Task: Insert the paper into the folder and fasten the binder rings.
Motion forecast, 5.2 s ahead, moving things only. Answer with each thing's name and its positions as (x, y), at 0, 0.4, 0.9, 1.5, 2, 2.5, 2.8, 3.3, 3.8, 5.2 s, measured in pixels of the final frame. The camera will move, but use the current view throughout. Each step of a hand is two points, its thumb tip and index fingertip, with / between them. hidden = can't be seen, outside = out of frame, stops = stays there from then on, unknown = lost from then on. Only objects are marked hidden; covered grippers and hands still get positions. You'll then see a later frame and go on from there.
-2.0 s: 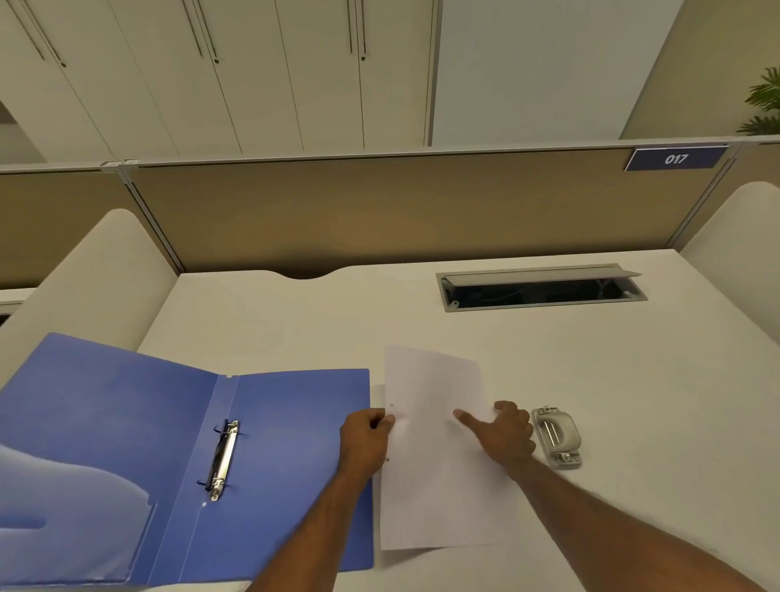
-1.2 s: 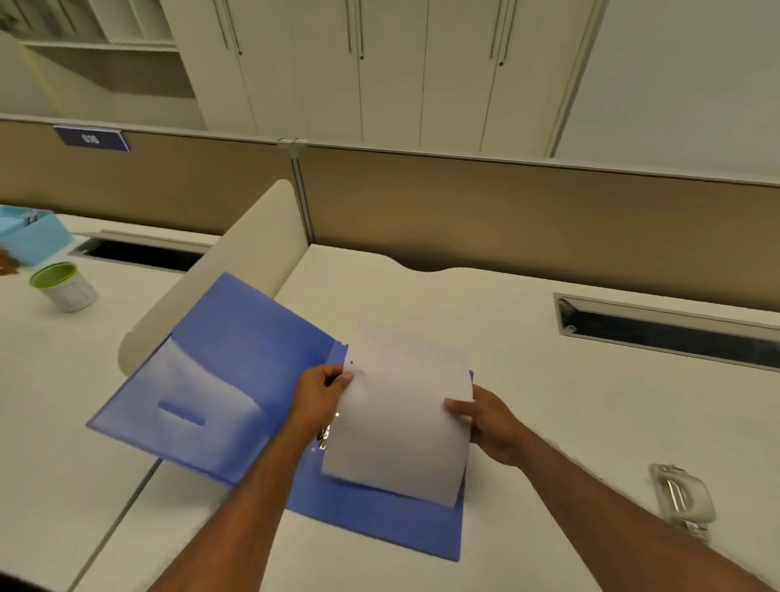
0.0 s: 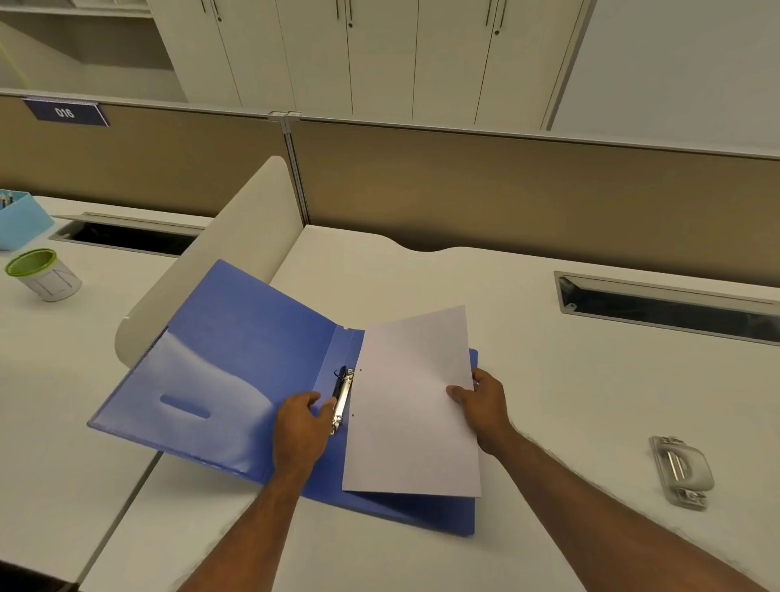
left hand: (331, 399)/(325, 400) (334, 410)/(336, 417) (336, 405)/(342, 422) (338, 396)/(340, 412) (346, 406)/(344, 410) (345, 412)/(343, 408) (343, 418)/(342, 417) (349, 418)/(346, 414) (356, 424)/(353, 421) (360, 392)/(360, 371)

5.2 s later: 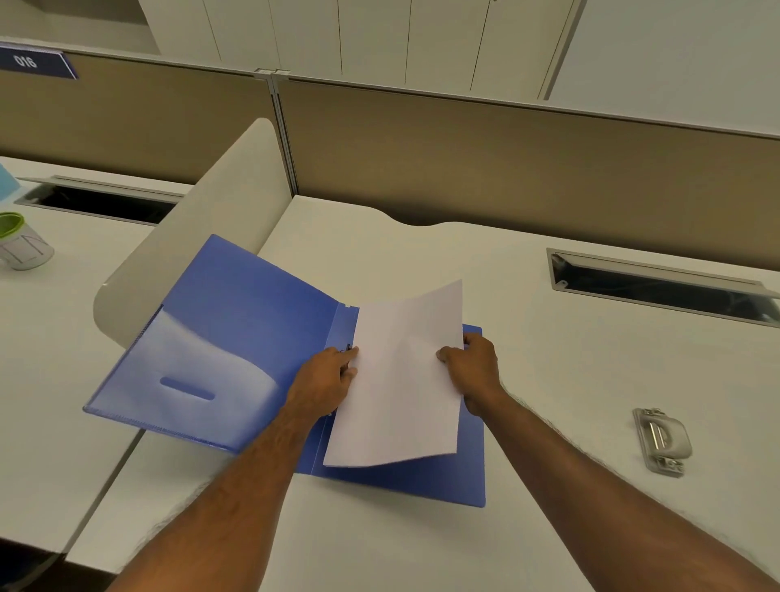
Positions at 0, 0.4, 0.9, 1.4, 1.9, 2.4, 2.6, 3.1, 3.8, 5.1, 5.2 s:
white punched paper sheets: (401, 380) (405, 390) (406, 396) (406, 395) (406, 401) stops
left hand: (352, 364)/(352, 344) (352, 367)/(353, 343) (350, 375)/(351, 371) (345, 388)/(347, 368) (345, 389)/(338, 377) (343, 391)/(332, 407) (344, 390)/(331, 413) (351, 394)/(332, 411) (346, 394)/(333, 410) (342, 381)/(337, 386) (341, 381)/(337, 389)
right hand: (444, 352)/(442, 345) (449, 371)/(452, 361) (448, 378)/(456, 368) (448, 375)/(455, 367) (447, 391)/(462, 376) (410, 418)/(433, 381) (405, 419)/(433, 384) (410, 420)/(433, 384) (411, 422)/(433, 386) (405, 418)/(435, 386) (416, 411)/(443, 384)

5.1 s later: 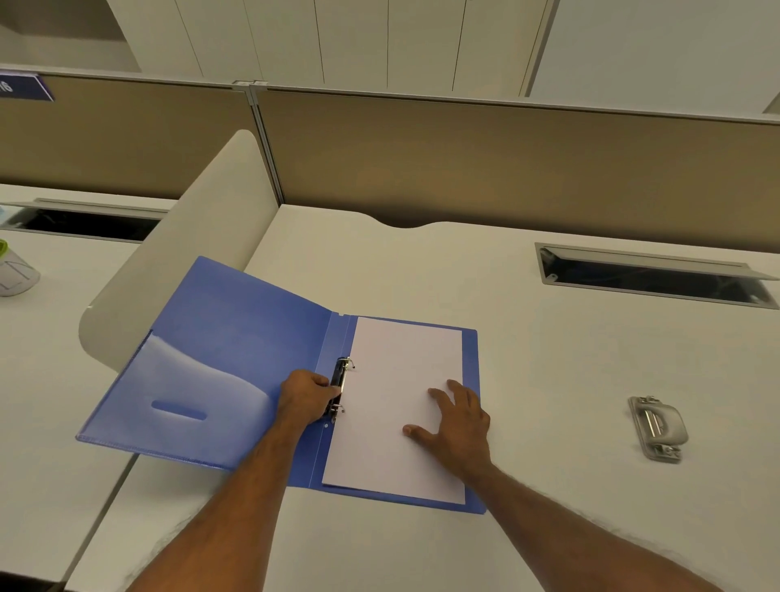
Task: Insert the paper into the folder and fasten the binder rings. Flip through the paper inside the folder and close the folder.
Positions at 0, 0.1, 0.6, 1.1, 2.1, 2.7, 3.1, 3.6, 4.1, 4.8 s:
white punched paper sheets: (401, 406) (401, 406) (401, 406) (401, 406) (401, 406) (403, 409) (403, 409) (406, 407) (376, 403) (354, 402)
left hand: (337, 389)/(332, 394) (336, 388)/(332, 397) (338, 391)/(331, 395) (349, 384)/(352, 385) (373, 392)/(367, 389) (409, 415)/(405, 405) (434, 395)/(433, 407) (431, 390)/(426, 403) (312, 362)/(303, 374) (254, 389)/(240, 372)
right hand: (402, 422)/(431, 387) (412, 414)/(439, 385) (417, 420)/(444, 386) (418, 420)/(444, 387) (432, 420)/(466, 401) (442, 411)/(461, 410) (436, 402)/(434, 396) (435, 399)/(434, 395) (446, 409)/(456, 401) (448, 415)/(461, 406)

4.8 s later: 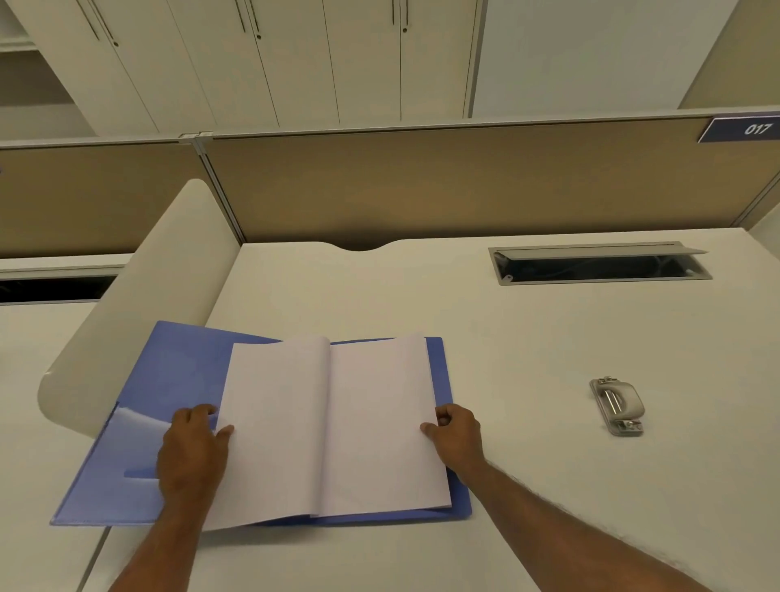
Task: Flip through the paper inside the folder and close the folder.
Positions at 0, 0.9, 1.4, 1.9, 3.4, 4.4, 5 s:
left hand: (227, 430)/(211, 415) (394, 391)/(394, 393) (398, 392)/(373, 381) (274, 392)/(253, 379) (384, 399)/(378, 418) (212, 431)/(208, 445) (245, 416)/(243, 403)
right hand: (422, 425)/(434, 414) (403, 405)/(402, 394) (394, 408)/(405, 396) (422, 422)/(430, 408) (383, 417)/(393, 409) (408, 436)/(446, 416) (409, 438)/(442, 414)

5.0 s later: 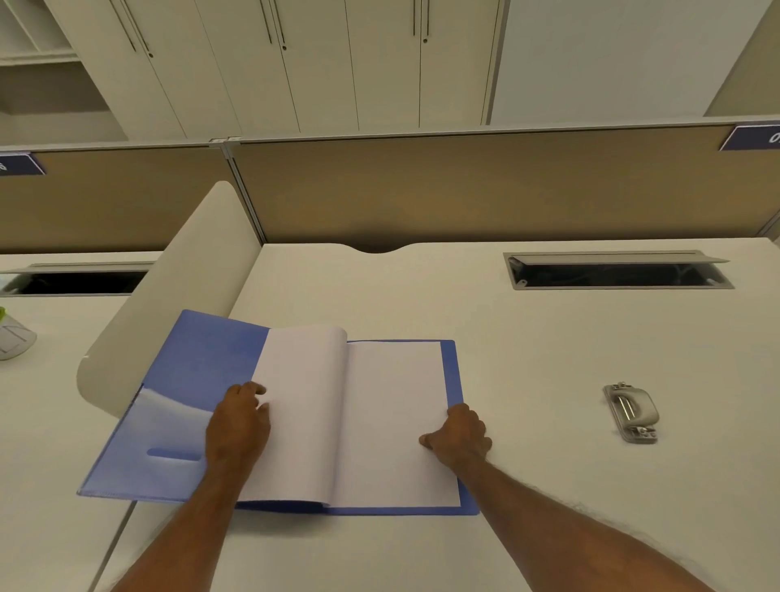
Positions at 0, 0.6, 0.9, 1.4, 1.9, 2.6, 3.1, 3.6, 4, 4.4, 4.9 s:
white punched paper sheets: (344, 421) (337, 417) (326, 417) (310, 419) (293, 421) (325, 421) (368, 420) (390, 422) stops
left hand: (263, 405)/(262, 393) (401, 382)/(392, 407) (348, 385)/(348, 393) (324, 387)/(320, 402) (249, 411)/(234, 401) (342, 425)/(332, 385) (418, 440)/(399, 383) (345, 405)/(323, 375) (218, 409)/(172, 393) (206, 397)/(156, 384) (212, 388)/(151, 382)
right hand: (420, 435)/(453, 413) (427, 390)/(408, 394) (411, 388)/(394, 390) (397, 403)/(391, 396) (409, 446)/(427, 399) (408, 447)/(425, 401) (413, 397)/(425, 396) (421, 419)/(445, 380) (408, 443)/(429, 402) (348, 444)/(352, 403) (340, 452)/(339, 411)

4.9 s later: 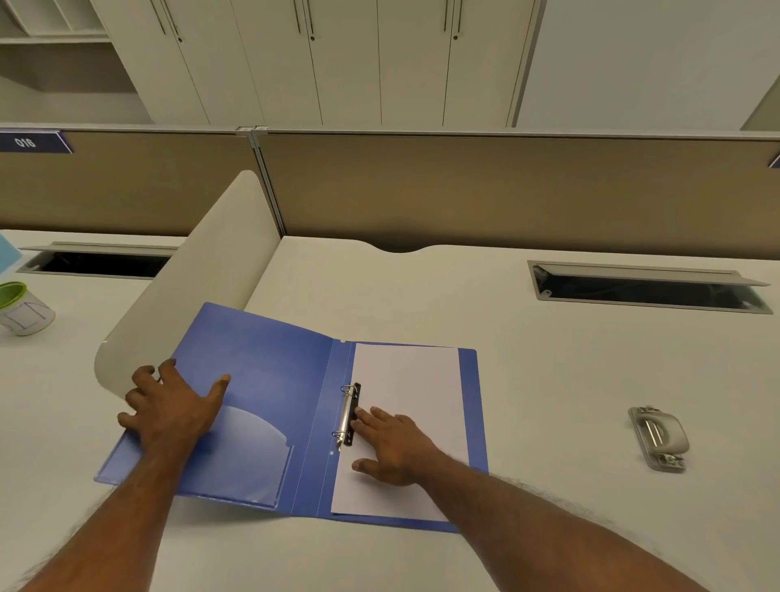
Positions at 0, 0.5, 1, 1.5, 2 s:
blue ring binder folder: (310, 421) (314, 413) (365, 422) (413, 427) (419, 432)
left hand: (227, 382)/(168, 371) (183, 346)/(161, 340) (333, 325)/(331, 298) (415, 393)/(399, 356) (426, 422)/(406, 395)
right hand: (353, 457)/(353, 414) (376, 433)/(381, 395) (442, 427)/(460, 393) (479, 387)/(467, 401) (475, 423)/(482, 391)

